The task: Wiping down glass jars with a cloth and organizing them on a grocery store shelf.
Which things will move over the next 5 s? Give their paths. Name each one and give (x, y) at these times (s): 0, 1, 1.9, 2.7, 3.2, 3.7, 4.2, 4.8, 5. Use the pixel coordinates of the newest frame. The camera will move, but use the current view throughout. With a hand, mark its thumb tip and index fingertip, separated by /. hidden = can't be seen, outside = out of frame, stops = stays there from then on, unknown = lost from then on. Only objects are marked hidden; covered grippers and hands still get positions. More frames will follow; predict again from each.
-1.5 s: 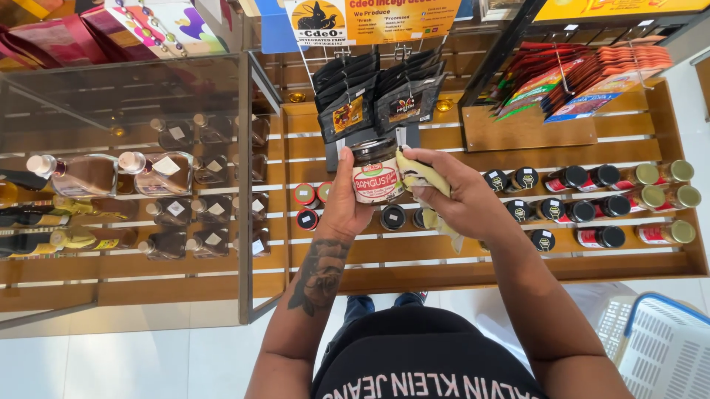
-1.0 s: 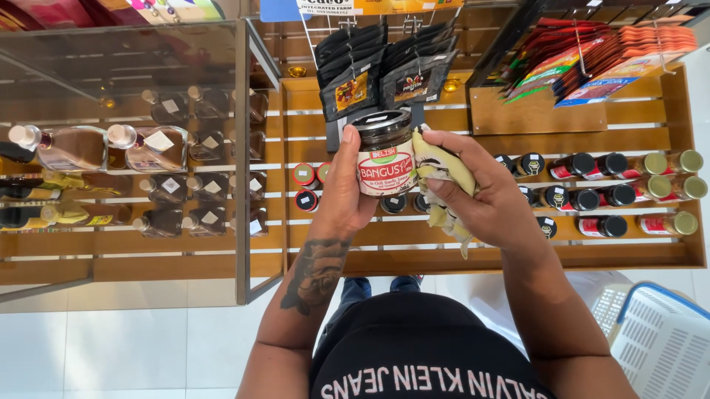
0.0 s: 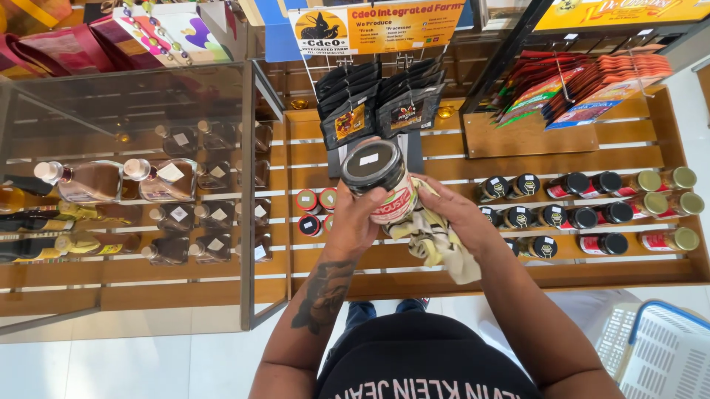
glass jar with black lid and red-and-white Bangus label: (379, 182) (426, 198) (455, 192) (452, 182) (448, 182) stops
pale yellow patterned cloth: (434, 235) (450, 183) (471, 173) (465, 160) (460, 162) (460, 164) (461, 161) (439, 197) (430, 203)
left hand: (387, 187)/(371, 146) (446, 228)/(426, 163) (436, 207)/(423, 171) (424, 228)/(421, 199) (421, 230)/(418, 202) (421, 229)/(418, 201) (422, 230)/(418, 202) (429, 226)/(420, 202) (417, 199)/(422, 201)
right hand: (423, 191)/(411, 175) (430, 238)/(422, 175) (461, 211)/(456, 172) (459, 196)/(455, 165) (456, 196)/(452, 166) (455, 197)/(453, 167) (457, 194)/(453, 163) (440, 209)/(437, 181) (429, 212)/(431, 186)

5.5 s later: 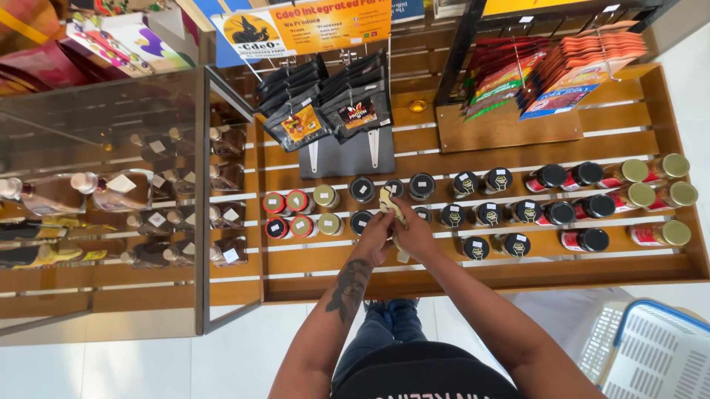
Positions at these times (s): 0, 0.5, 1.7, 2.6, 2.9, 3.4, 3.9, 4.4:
pale yellow patterned cloth: (392, 209) (390, 214) (422, 225) (415, 218) (408, 234) (448, 212) (465, 213) (475, 208)
left hand: (393, 208)/(394, 209) (384, 214)/(382, 213) (422, 227)/(407, 223) (403, 232)/(392, 227) (397, 239)/(390, 233) (422, 238)/(413, 227) (441, 233)/(429, 216) (457, 227)/(438, 199)
right hand: (392, 220)/(390, 198) (388, 223)/(394, 203) (422, 230)/(420, 215) (417, 226)/(418, 212) (412, 239)/(410, 224) (450, 219)/(448, 206) (477, 223)/(472, 206) (483, 215)/(479, 200)

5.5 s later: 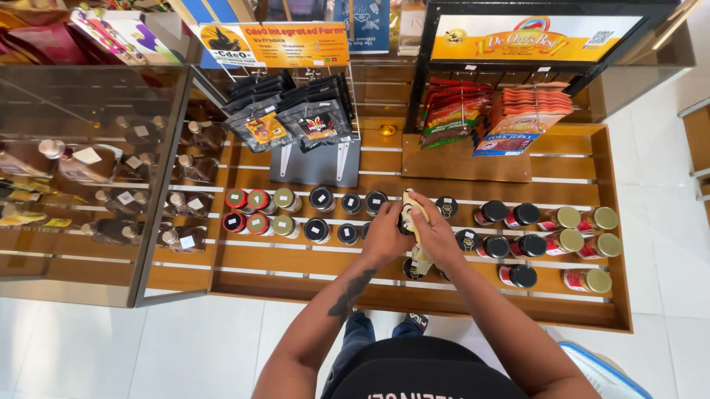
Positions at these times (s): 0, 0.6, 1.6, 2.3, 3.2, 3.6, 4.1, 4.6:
pale yellow patterned cloth: (416, 227) (434, 251) (432, 249) (385, 220) (419, 218) (423, 221) (423, 251) (420, 258)
glass jar with black lid and black-and-yellow label: (406, 222) (405, 228) (388, 215) (377, 224) (376, 203) (369, 199) (375, 197) (383, 193)
left hand: (410, 235)/(407, 205) (410, 249)/(407, 207) (403, 244)/(391, 199) (399, 243)/(389, 209) (397, 236)/(383, 195) (390, 231)/(376, 192) (398, 230)/(381, 190) (403, 231)/(386, 185)
right hand: (412, 207)/(406, 190) (432, 213)/(416, 222) (417, 229)/(417, 209) (384, 234)/(372, 205) (409, 228)/(408, 205) (418, 235)/(416, 207) (412, 218)/(406, 210) (417, 214)/(397, 227)

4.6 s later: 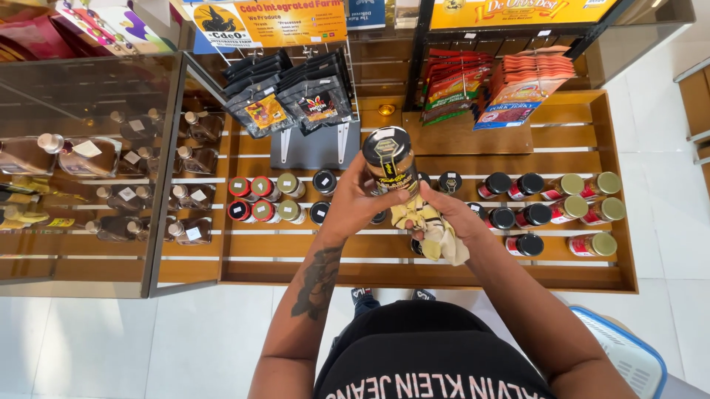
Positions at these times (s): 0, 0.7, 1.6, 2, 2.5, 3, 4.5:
pale yellow patterned cloth: (430, 227) (432, 200) (436, 204) (433, 228) (429, 185) (429, 196) (447, 177)
glass jar with black lid and black-and-yellow label: (390, 163) (380, 164) (390, 171) (392, 172) (379, 168) (365, 163) (392, 179)
left hand: (413, 200)/(394, 155) (403, 197)/(380, 154) (417, 204)/(390, 158) (422, 205)/(393, 163) (406, 188)/(382, 151) (391, 179)/(369, 145) (411, 203)/(397, 166)
right hand: (425, 183)/(405, 198) (431, 212)/(424, 193) (423, 200)/(427, 169) (423, 192)/(413, 189) (417, 193)/(426, 155) (426, 211)/(416, 181) (434, 174)/(432, 147)

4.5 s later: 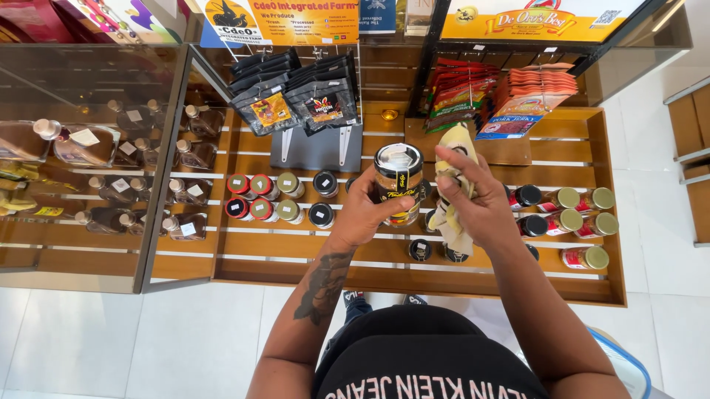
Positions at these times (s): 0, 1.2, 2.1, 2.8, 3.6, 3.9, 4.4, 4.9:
pale yellow patterned cloth: (455, 183) (455, 175) (425, 195) (424, 201) (402, 199) (406, 200) (421, 196) (393, 197)
glass jar with black lid and black-and-yellow label: (398, 182) (397, 186) (384, 185) (379, 170) (391, 170) (376, 172) (373, 173) (388, 168)
left hand: (417, 207)/(404, 169) (414, 216)/(403, 174) (399, 210)/(389, 176) (397, 206)/(384, 164) (410, 206)/(382, 158) (398, 213)/(378, 161) (394, 210)/(380, 165) (401, 214)/(385, 163)
right hand: (442, 179)/(441, 151) (457, 179)/(474, 127) (419, 200)/(414, 172) (416, 211)/(413, 181) (397, 205)/(392, 181) (405, 209)/(394, 187) (416, 208)/(408, 179) (390, 206)/(380, 182)

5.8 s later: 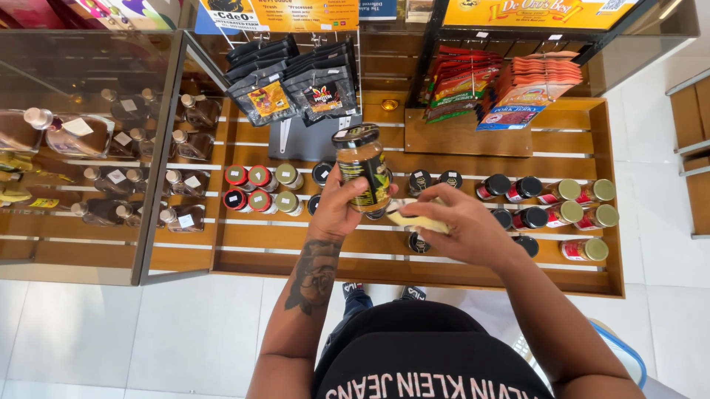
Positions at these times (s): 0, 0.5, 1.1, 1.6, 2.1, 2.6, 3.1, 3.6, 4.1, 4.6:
pale yellow patterned cloth: (415, 217) (412, 216) (411, 210) (430, 211) (437, 144) (421, 144) (420, 163) (410, 184) (405, 192) (405, 190)
glass jar with black lid and black-and-yellow label: (363, 168) (361, 173) (356, 171) (371, 166) (404, 178) (416, 183) (416, 192) (403, 206) (399, 210) (397, 209)
left hand: (368, 184)/(364, 147) (364, 189)/(366, 150) (360, 192)/(348, 148) (380, 190)/(364, 146) (410, 217)/(399, 161) (415, 215)/(408, 168) (402, 208)/(397, 165) (389, 228)/(387, 206) (388, 235)/(388, 215) (388, 235)/(387, 213)
right hand: (421, 229)/(400, 210) (418, 227)/(394, 208) (415, 221)/(398, 202) (416, 198)/(407, 179) (417, 193)/(408, 142) (425, 208)/(414, 160) (422, 208)/(418, 174) (406, 221)/(404, 191) (402, 224)/(401, 198) (398, 224)/(399, 197)

